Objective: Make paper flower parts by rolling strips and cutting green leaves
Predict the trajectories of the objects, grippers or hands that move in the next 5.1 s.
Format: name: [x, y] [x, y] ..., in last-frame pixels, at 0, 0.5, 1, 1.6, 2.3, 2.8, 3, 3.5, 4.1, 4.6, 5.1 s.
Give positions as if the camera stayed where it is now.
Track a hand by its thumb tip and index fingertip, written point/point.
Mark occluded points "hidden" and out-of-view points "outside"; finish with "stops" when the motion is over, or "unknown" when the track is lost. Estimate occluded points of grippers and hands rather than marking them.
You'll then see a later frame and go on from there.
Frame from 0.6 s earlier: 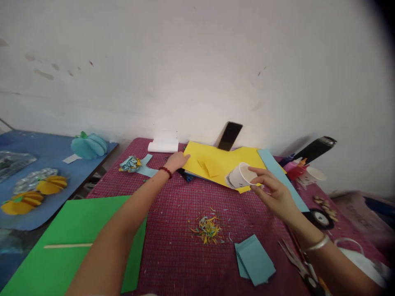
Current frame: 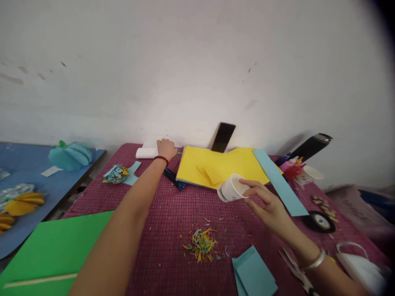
white paper cup: [232, 189] [233, 204] [260, 216] stops
small green paper strip: [179, 153] [179, 153] [179, 153] [179, 153] [181, 148] [229, 233] [242, 276] [232, 284] [221, 278] [221, 280] [222, 272]
left hand: [177, 148]/[173, 148] [168, 148]/[168, 150] [179, 149]/[176, 147] [175, 146]/[172, 147] [180, 147]/[179, 148] [217, 227]/[220, 229] [233, 279]/[237, 285] [230, 289]/[233, 292] [207, 294]/outside [222, 283]/[214, 287] [217, 275]/[217, 281]
right hand: [247, 198]/[245, 199] [247, 213]/[246, 215] [274, 229]/[272, 230] [272, 229]/[267, 229] [271, 235]/[261, 212] [261, 266]/[250, 232] outside/[243, 281] [238, 287]/[233, 292] [234, 278]/[229, 275] [227, 282]/[228, 283] [227, 274]/[231, 278]

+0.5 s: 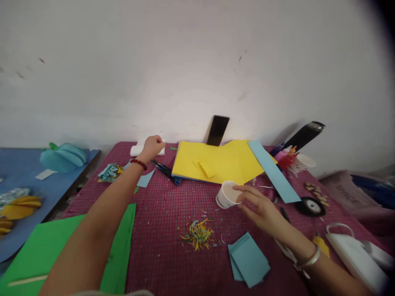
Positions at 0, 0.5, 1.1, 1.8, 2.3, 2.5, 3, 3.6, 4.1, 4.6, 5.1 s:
white paper cup: [228, 195] [254, 204] stops
small green paper strip: [173, 149] [173, 149] [173, 149] [176, 144] [221, 222] [232, 260] [225, 268] [216, 263] [215, 265] [217, 258] [214, 260]
left hand: [162, 144]/[163, 146] [173, 144]/[171, 142] [170, 142]/[167, 142] [174, 143]/[174, 143] [209, 218]/[212, 219] [224, 263]/[228, 269] [223, 273]/[226, 275] [203, 278]/[212, 282] [216, 268]/[209, 272] [212, 261]/[212, 266] [212, 259]/[203, 270]
right hand: [241, 202]/[239, 205] [267, 216]/[265, 217] [265, 216]/[261, 216] [263, 222]/[255, 200] [250, 250]/[241, 219] [234, 279]/[234, 265] [231, 271]/[226, 275] [228, 262]/[223, 260] [221, 266]/[222, 267] [221, 260]/[225, 262] [222, 260]/[219, 253]

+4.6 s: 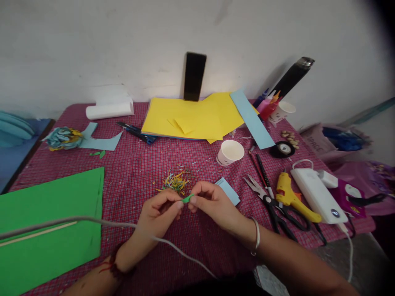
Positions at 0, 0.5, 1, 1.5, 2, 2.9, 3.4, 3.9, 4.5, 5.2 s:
small green paper strip: [187, 199] [183, 200] [181, 200] [184, 194] [175, 185] [184, 194] [174, 200] [177, 194] [185, 201] [161, 187]
large black-handled scissors: [273, 206] [273, 206] [273, 206] [273, 206] [273, 206] [273, 206] [273, 206] [273, 206] [274, 209] [242, 212]
left hand: [181, 202]/[181, 206] [180, 200]/[172, 210] [179, 199]/[180, 199] [176, 196]/[172, 208] [168, 186]/[171, 189] [160, 186]/[173, 192] [182, 204]/[181, 204] [172, 194]/[175, 195] [178, 196]/[177, 197] [156, 181]/[151, 184]
right hand: [189, 199]/[194, 201] [189, 198]/[189, 195] [188, 200]/[192, 203] [191, 194]/[194, 200] [191, 190]/[191, 191] [190, 195]/[195, 202] [186, 200]/[187, 204] [236, 207]/[227, 203] [289, 231]/[283, 210] [262, 244]/[233, 206]

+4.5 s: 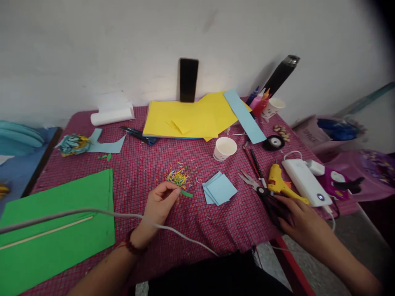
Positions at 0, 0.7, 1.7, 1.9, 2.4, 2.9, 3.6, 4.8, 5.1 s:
small green paper strip: [186, 193] [163, 181] [159, 178] [155, 181] [160, 182] [161, 182] [163, 181] [162, 183] [162, 180]
large black-handled scissors: [267, 197] [234, 198] [205, 194] [203, 196] stops
left hand: [179, 189]/[179, 190] [159, 176]/[155, 180] [156, 177]/[154, 177] [159, 181]/[155, 172] [166, 184]/[162, 170] [167, 183]/[163, 171] [168, 183]/[164, 172] [161, 180]/[160, 181] [160, 180]/[158, 181]
right hand: [279, 215]/[274, 197] [248, 220]/[226, 194] [206, 211]/[195, 194] [205, 213]/[195, 197] [202, 215]/[192, 199] [201, 212]/[192, 199] [199, 210]/[192, 197] stops

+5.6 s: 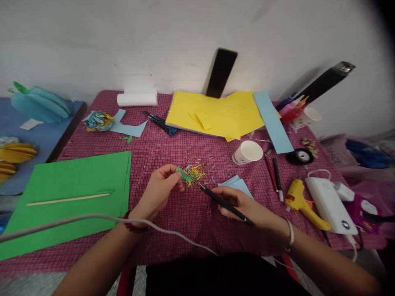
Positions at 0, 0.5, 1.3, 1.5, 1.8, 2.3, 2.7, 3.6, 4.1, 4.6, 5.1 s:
right hand: [217, 213]/[208, 196] [221, 212]/[207, 199] [215, 211]/[207, 197] [215, 211]/[207, 198] [219, 210]/[209, 197] [222, 213]/[210, 202] stops

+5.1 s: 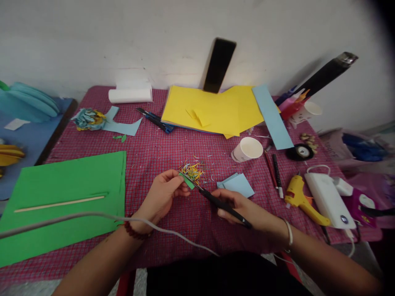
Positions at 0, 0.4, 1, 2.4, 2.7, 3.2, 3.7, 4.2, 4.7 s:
small green paper strip: [187, 181] [187, 180] [188, 180] [198, 185] [191, 176] [187, 173] [190, 176] [198, 186] [198, 186]
large black-handled scissors: [215, 200] [216, 195] [266, 217] [263, 190] stops
thin white rolling stick: [263, 136] [263, 136] [263, 136] [263, 136] [263, 136] [261, 129] [210, 185] [204, 187] [202, 189]
left hand: [187, 177]/[181, 180] [185, 176]/[182, 179] [186, 178]/[181, 180] [199, 196]/[202, 193] [190, 181]/[187, 181] [187, 174]/[182, 176] [190, 180]/[190, 178] [199, 188]/[198, 189] [200, 190]/[197, 192]
right hand: [214, 214]/[210, 204] [223, 213]/[215, 204] [271, 231]/[263, 207] [203, 194]/[202, 196] [277, 144]/[269, 144] [263, 126]/[262, 131] [217, 187]/[210, 177] [208, 191]/[199, 188] [207, 192]/[198, 190]

